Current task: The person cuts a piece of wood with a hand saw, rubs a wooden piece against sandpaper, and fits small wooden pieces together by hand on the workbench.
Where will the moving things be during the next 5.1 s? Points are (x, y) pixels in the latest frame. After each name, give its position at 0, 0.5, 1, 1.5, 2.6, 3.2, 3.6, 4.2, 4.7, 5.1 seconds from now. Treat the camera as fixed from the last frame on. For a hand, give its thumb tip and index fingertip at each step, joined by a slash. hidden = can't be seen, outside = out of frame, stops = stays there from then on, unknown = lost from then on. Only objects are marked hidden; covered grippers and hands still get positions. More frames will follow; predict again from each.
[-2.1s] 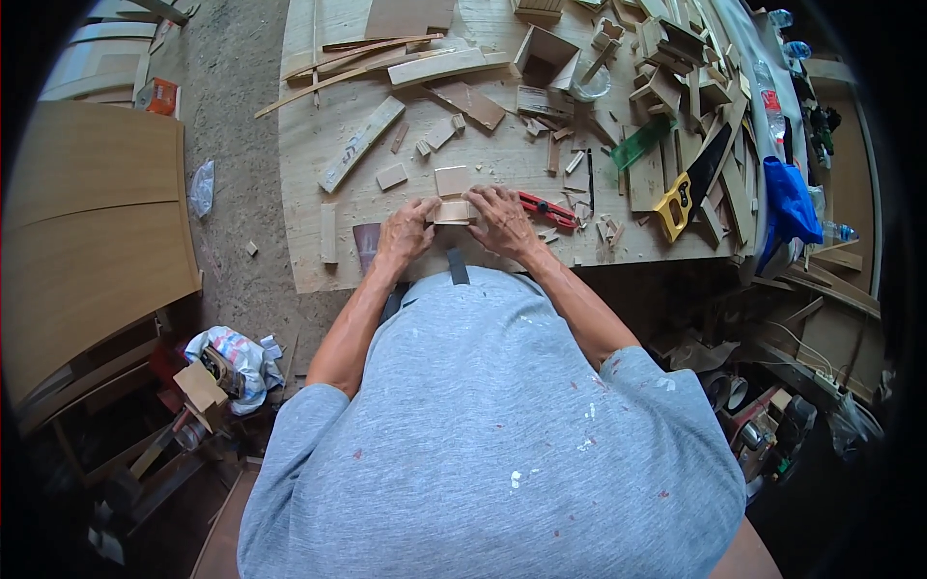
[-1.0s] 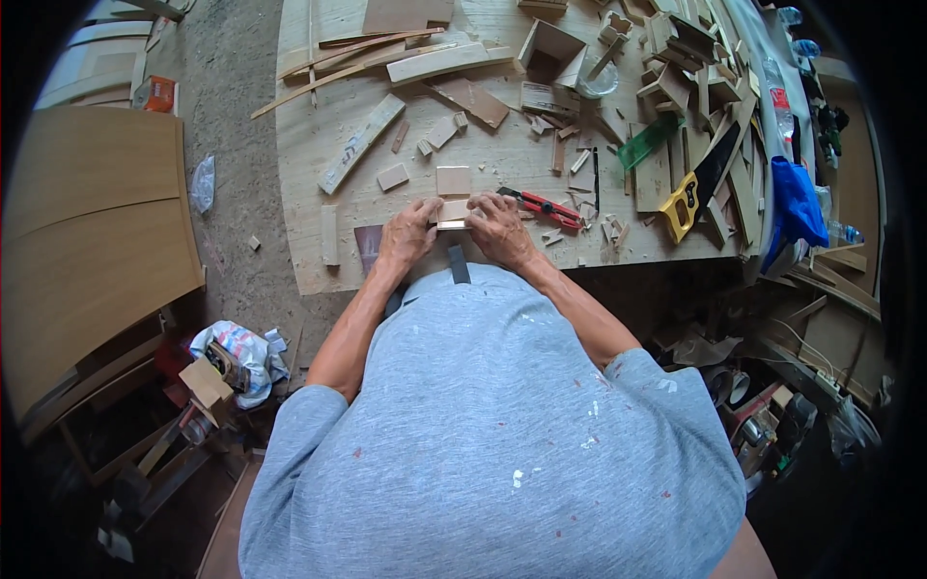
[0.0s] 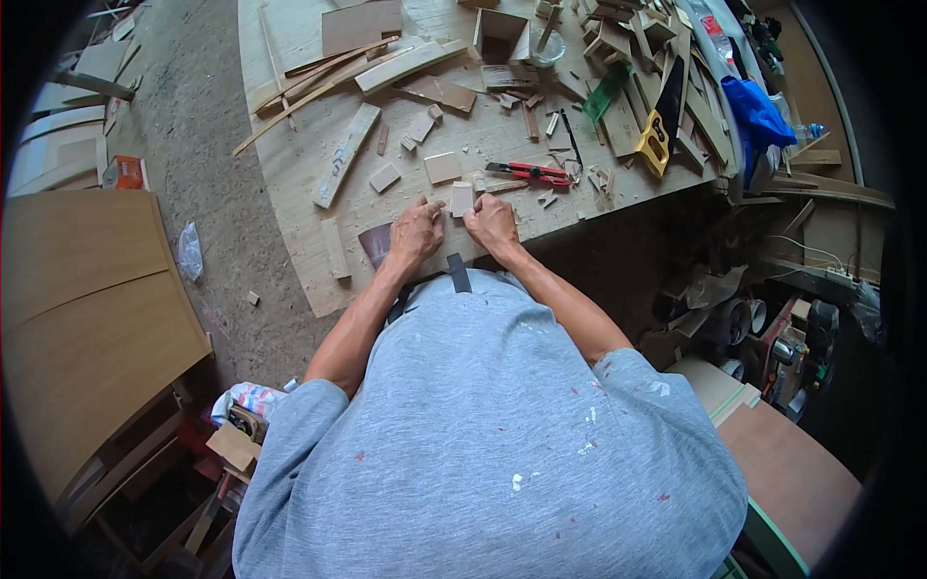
small rectangular plywood panel: (462, 200) (461, 198) (460, 197) (481, 196) (463, 198) stops
small rectangular plywood panel: hidden hidden hidden (462, 203) (448, 202) stops
tiny wooden block: (479, 185) (479, 185) (479, 185) (479, 185) hidden hidden (459, 187) (459, 174) stops
left hand: (440, 218)/(443, 207) (436, 220)/(433, 203) (435, 215)/(431, 191) (458, 220)/(459, 183) (446, 218)/(442, 184) (444, 217)/(445, 186) (447, 215)/(454, 181) (441, 219)/(442, 177) (443, 219)/(446, 177) (447, 218)/(450, 177)
right hand: (461, 210)/(478, 210) (464, 211)/(477, 203) (460, 217)/(459, 185) (485, 215)/(486, 182) (469, 212)/(464, 182) (465, 211)/(461, 186) (463, 207)/(459, 191) (466, 182)/(465, 173) stops

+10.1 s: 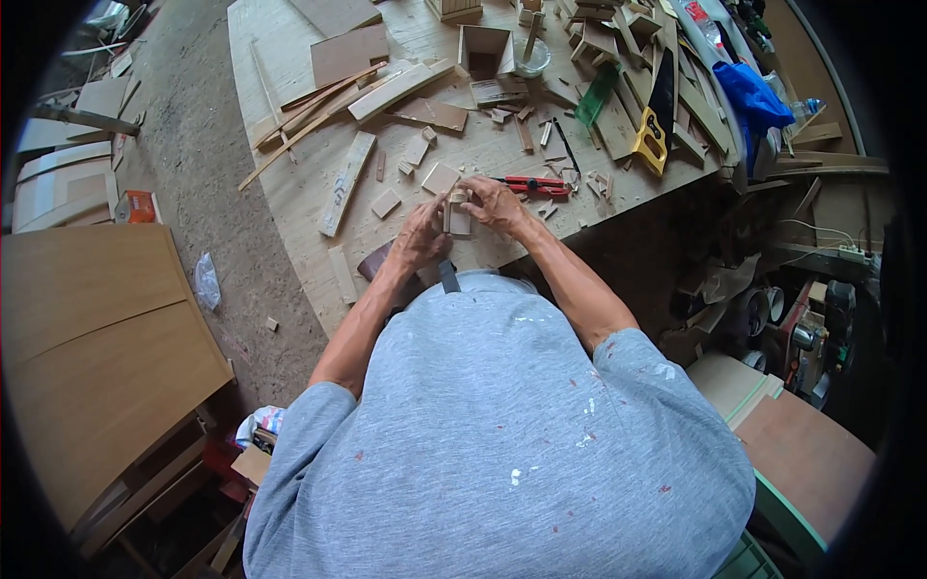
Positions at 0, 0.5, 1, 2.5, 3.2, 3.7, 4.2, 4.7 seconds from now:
small rectangular plywood panel: (461, 221) (461, 221) (461, 221) (461, 221) (460, 216) (491, 199) (502, 181) (521, 177)
small rectangular plywood panel: (446, 217) (449, 216) (452, 217) (420, 207) (425, 209) (462, 212) stops
left hand: (445, 238)/(445, 194) (451, 237)/(452, 195) (450, 236)/(454, 196) (428, 227)/(413, 189) (433, 230)/(418, 192) (436, 249)/(416, 221) (487, 193)/(481, 192) (490, 180)/(486, 175)
right hand: (466, 204)/(461, 186) (470, 200)/(468, 189) (469, 205)/(467, 193) (469, 211)/(468, 190) (462, 227)/(463, 197) (496, 189)/(488, 182) (499, 184)/(490, 173) (521, 64)/(521, 53)

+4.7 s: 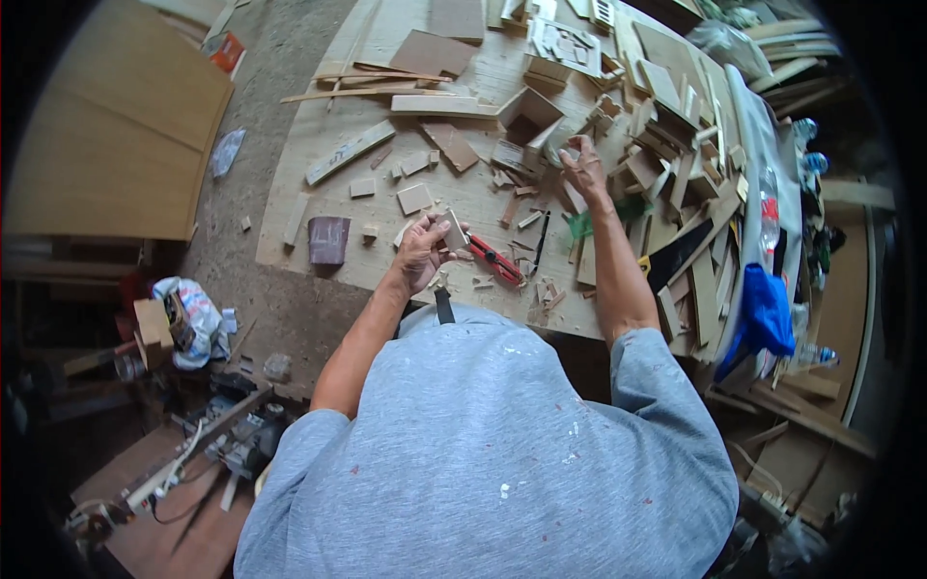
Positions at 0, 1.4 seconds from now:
small rectangular plywood panel: (453, 230) (393, 230)
left hand: (446, 222)/(449, 217) (398, 234)/(399, 215)
right hand: (559, 150)/(569, 143) (494, 205)/(496, 181)

